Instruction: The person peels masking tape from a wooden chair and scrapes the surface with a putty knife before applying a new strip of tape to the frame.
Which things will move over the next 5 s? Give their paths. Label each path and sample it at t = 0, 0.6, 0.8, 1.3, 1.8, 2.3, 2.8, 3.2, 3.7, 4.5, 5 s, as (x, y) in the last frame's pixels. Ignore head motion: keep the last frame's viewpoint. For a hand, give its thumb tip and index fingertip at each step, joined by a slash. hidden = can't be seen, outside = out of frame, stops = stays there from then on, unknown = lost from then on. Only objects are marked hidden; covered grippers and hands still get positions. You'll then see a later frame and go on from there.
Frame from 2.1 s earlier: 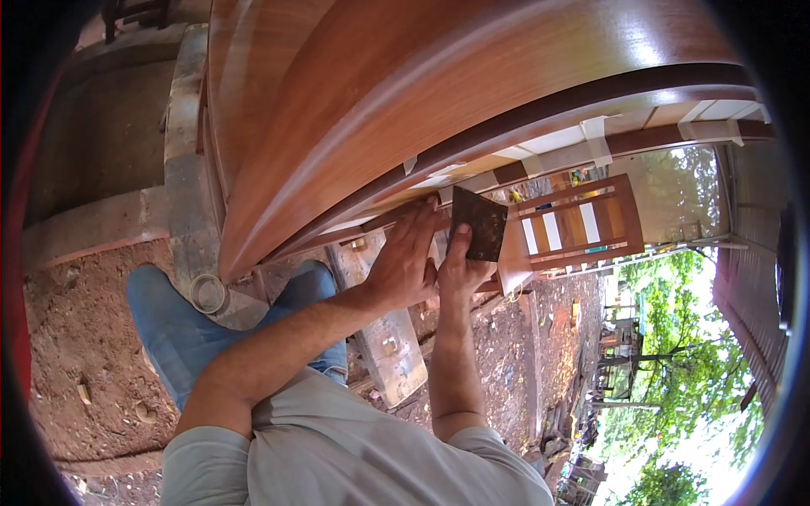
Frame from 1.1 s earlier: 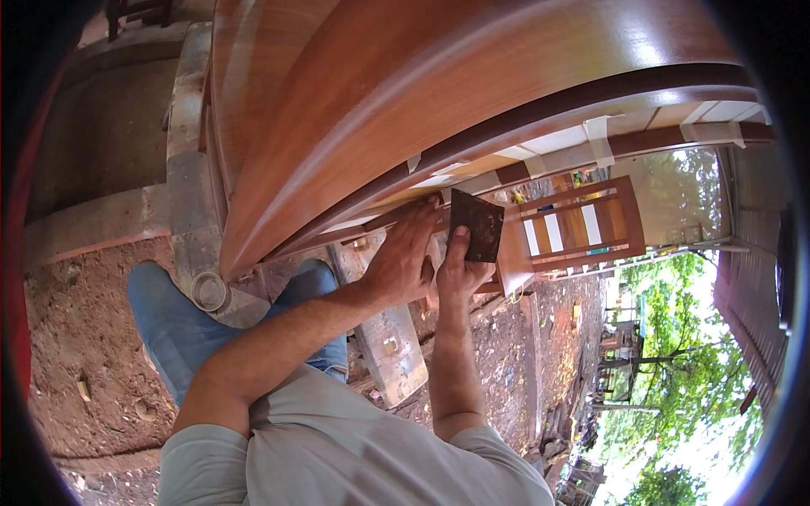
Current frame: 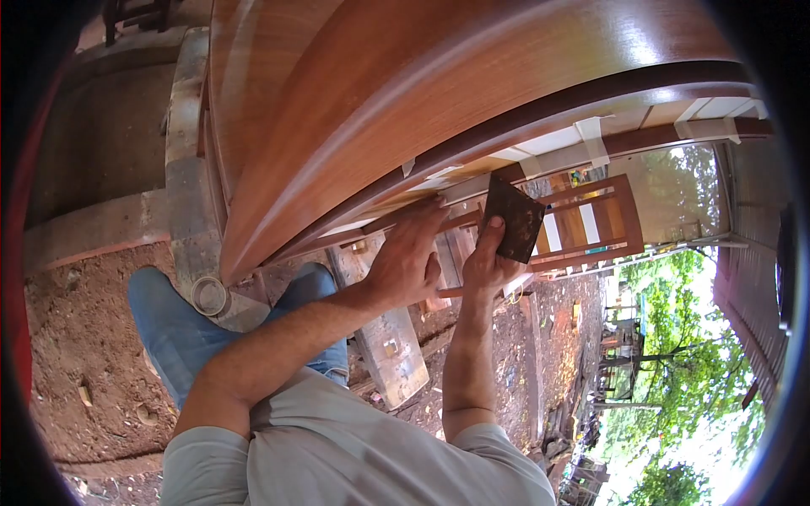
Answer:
flat metal scraper blade: (514, 219) (495, 251) (478, 252) (476, 255) (468, 253) (481, 230) (478, 224) (482, 223) (460, 237) (487, 207) (486, 213)
left hand: (427, 254)/(444, 205) (432, 244)/(460, 212) (434, 249)/(459, 220) (471, 246)/(496, 204) (471, 255)/(499, 220) (419, 272)/(433, 246) (401, 280)/(415, 263) (397, 276)/(411, 261) (393, 265)/(404, 251) (394, 269)/(404, 260) (394, 271)/(403, 264)
right hand: (501, 219)/(506, 205) (481, 259)/(493, 244) (473, 262)/(481, 249) (474, 264)/(480, 253) (461, 265)/(467, 253) (483, 239)/(493, 225) (483, 228)/(487, 219) (488, 228)/(493, 215) (467, 244)/(471, 232) (490, 213)/(490, 204) (490, 219)/(492, 208)

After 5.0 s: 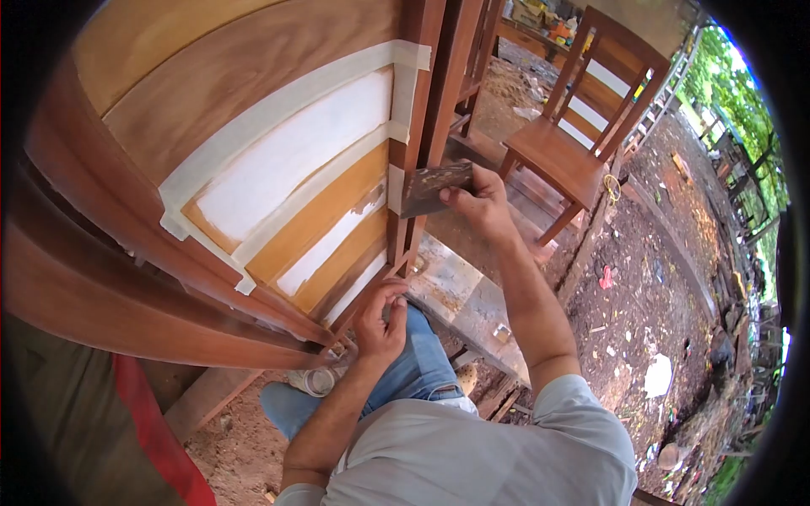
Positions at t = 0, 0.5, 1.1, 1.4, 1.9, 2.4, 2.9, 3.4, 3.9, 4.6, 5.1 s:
flat metal scraper blade: (435, 188) (419, 252) (429, 208) (426, 191) (426, 188) (439, 203) (454, 279) (466, 299) (458, 298) (465, 298) (465, 298)
left hand: (399, 298)/(403, 287) (409, 280)/(404, 273) (394, 283)/(389, 266) (396, 291)/(395, 277) (394, 293)/(396, 281) (399, 296)/(399, 287) (384, 349)/(385, 342) (348, 377)/(348, 373) (298, 382)/(294, 376) (311, 386)/(304, 386) (316, 384)/(309, 380)
right hand: (444, 190)/(438, 179) (433, 260)/(443, 230) (433, 211)/(436, 202) (430, 191)/(433, 182) (429, 184)/(433, 174) (449, 202)/(452, 188) (465, 266)/(466, 256) (475, 291)/(480, 283) (457, 286)/(459, 276) (397, 328)/(392, 325) (372, 364)/(364, 358)

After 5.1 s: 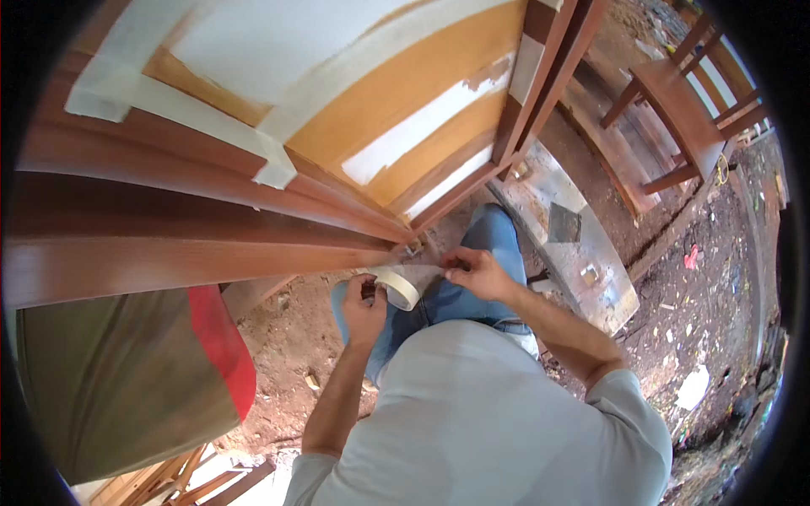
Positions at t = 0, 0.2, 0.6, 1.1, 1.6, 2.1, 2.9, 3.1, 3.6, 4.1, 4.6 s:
roll of masking tape: (397, 290) (411, 293) (423, 294) (437, 280) (452, 267) (445, 280) (469, 283) (477, 286) (484, 276) (484, 273) (482, 283)
short strip of masking tape: hidden hidden hidden hidden hidden hidden (421, 279) (426, 285) (426, 282) (427, 283) (451, 292)
left hand: (381, 285)/(374, 279) (391, 290)/(381, 285) (417, 288)/(414, 278) (411, 285)/(400, 258) (426, 285)/(427, 264) (415, 277)/(413, 271) (396, 276)/(392, 277) (395, 284)/(390, 283) (389, 285)/(381, 280) (392, 289)/(381, 271) (444, 297)/(442, 273)
right hand: (450, 275)/(442, 266) (440, 301)/(423, 283) (472, 311)/(424, 287) (457, 312)/(432, 264) (452, 295)/(436, 257) (448, 301)/(434, 274) (463, 297)/(449, 274) (474, 297)/(460, 277) (478, 283)/(466, 265) (472, 278)/(467, 271) (478, 285)/(476, 282)

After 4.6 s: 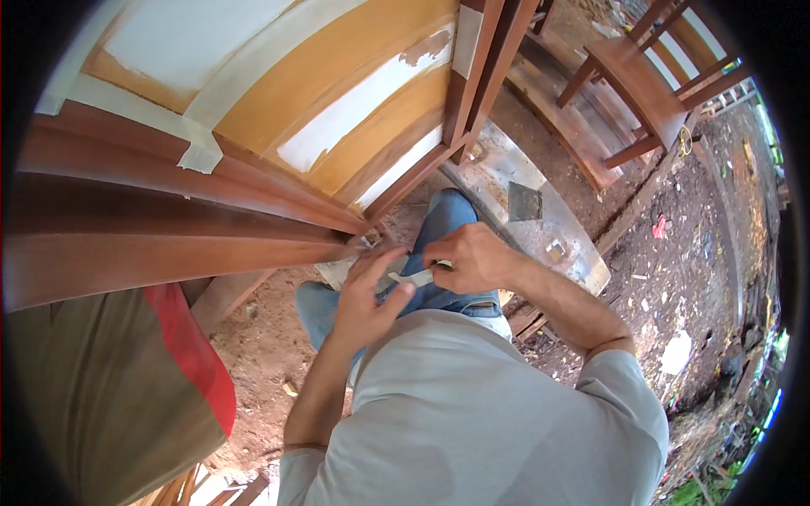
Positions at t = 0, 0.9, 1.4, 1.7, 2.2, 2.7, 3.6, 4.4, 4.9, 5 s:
flat metal scraper blade: (524, 202) (524, 202) (524, 202) (524, 202) (522, 195) (524, 208) (494, 287) (491, 295) (489, 301) (483, 303)
roll of masking tape: (442, 266) (501, 217) (567, 222) (565, 239) stops
short strip of masking tape: (410, 278) (391, 271) (403, 279) (390, 261) (382, 270) (386, 263) (416, 243) (395, 268) (382, 269) (376, 267)
left hand: (403, 283)/(399, 259) (390, 271)/(386, 265) (398, 279)/(346, 230) (383, 277)/(339, 229) (371, 289)/(360, 256) (376, 275)/(367, 249) (409, 254)/(396, 211) (393, 274)/(391, 254) (352, 277)/(342, 268) (345, 278)/(334, 268)
right hand: (438, 268)/(436, 265) (499, 207)/(501, 201) (560, 227)/(573, 210) (546, 229)/(559, 211) (516, 205)/(544, 191) (539, 186)/(531, 182) (433, 240)/(432, 230) (425, 261)/(409, 253) (406, 275)/(393, 251) (400, 278)/(387, 259)

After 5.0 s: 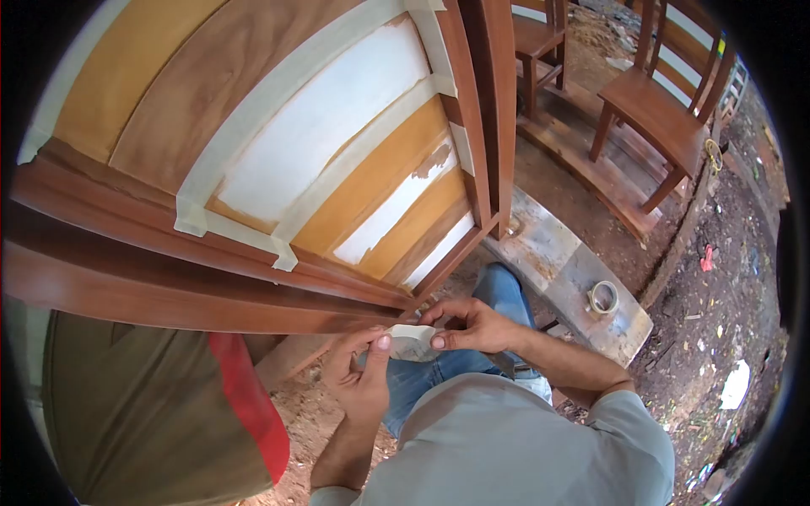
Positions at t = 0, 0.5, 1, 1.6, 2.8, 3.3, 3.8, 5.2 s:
flat metal scraper blade: (502, 362) (485, 367) hidden hidden hidden (427, 326) (421, 329) hidden
short strip of masking tape: (411, 334) (397, 330) (384, 318) (378, 314) (370, 275) (361, 271) (353, 269) (350, 269)
left hand: (385, 341)/(377, 333) (366, 338)/(357, 331) (350, 329)/(344, 328) (334, 333)/(353, 314) (332, 295)/(345, 276) (325, 292)/(339, 272) (320, 292)/(341, 261) (325, 289)/(336, 258)
right hand: (432, 342)/(424, 328) (421, 334)/(417, 335) (408, 317)/(408, 326) (402, 313)/(401, 323) (401, 291)/(406, 273) (392, 288)/(394, 274) (386, 287)/(388, 273) (383, 288)/(388, 280)

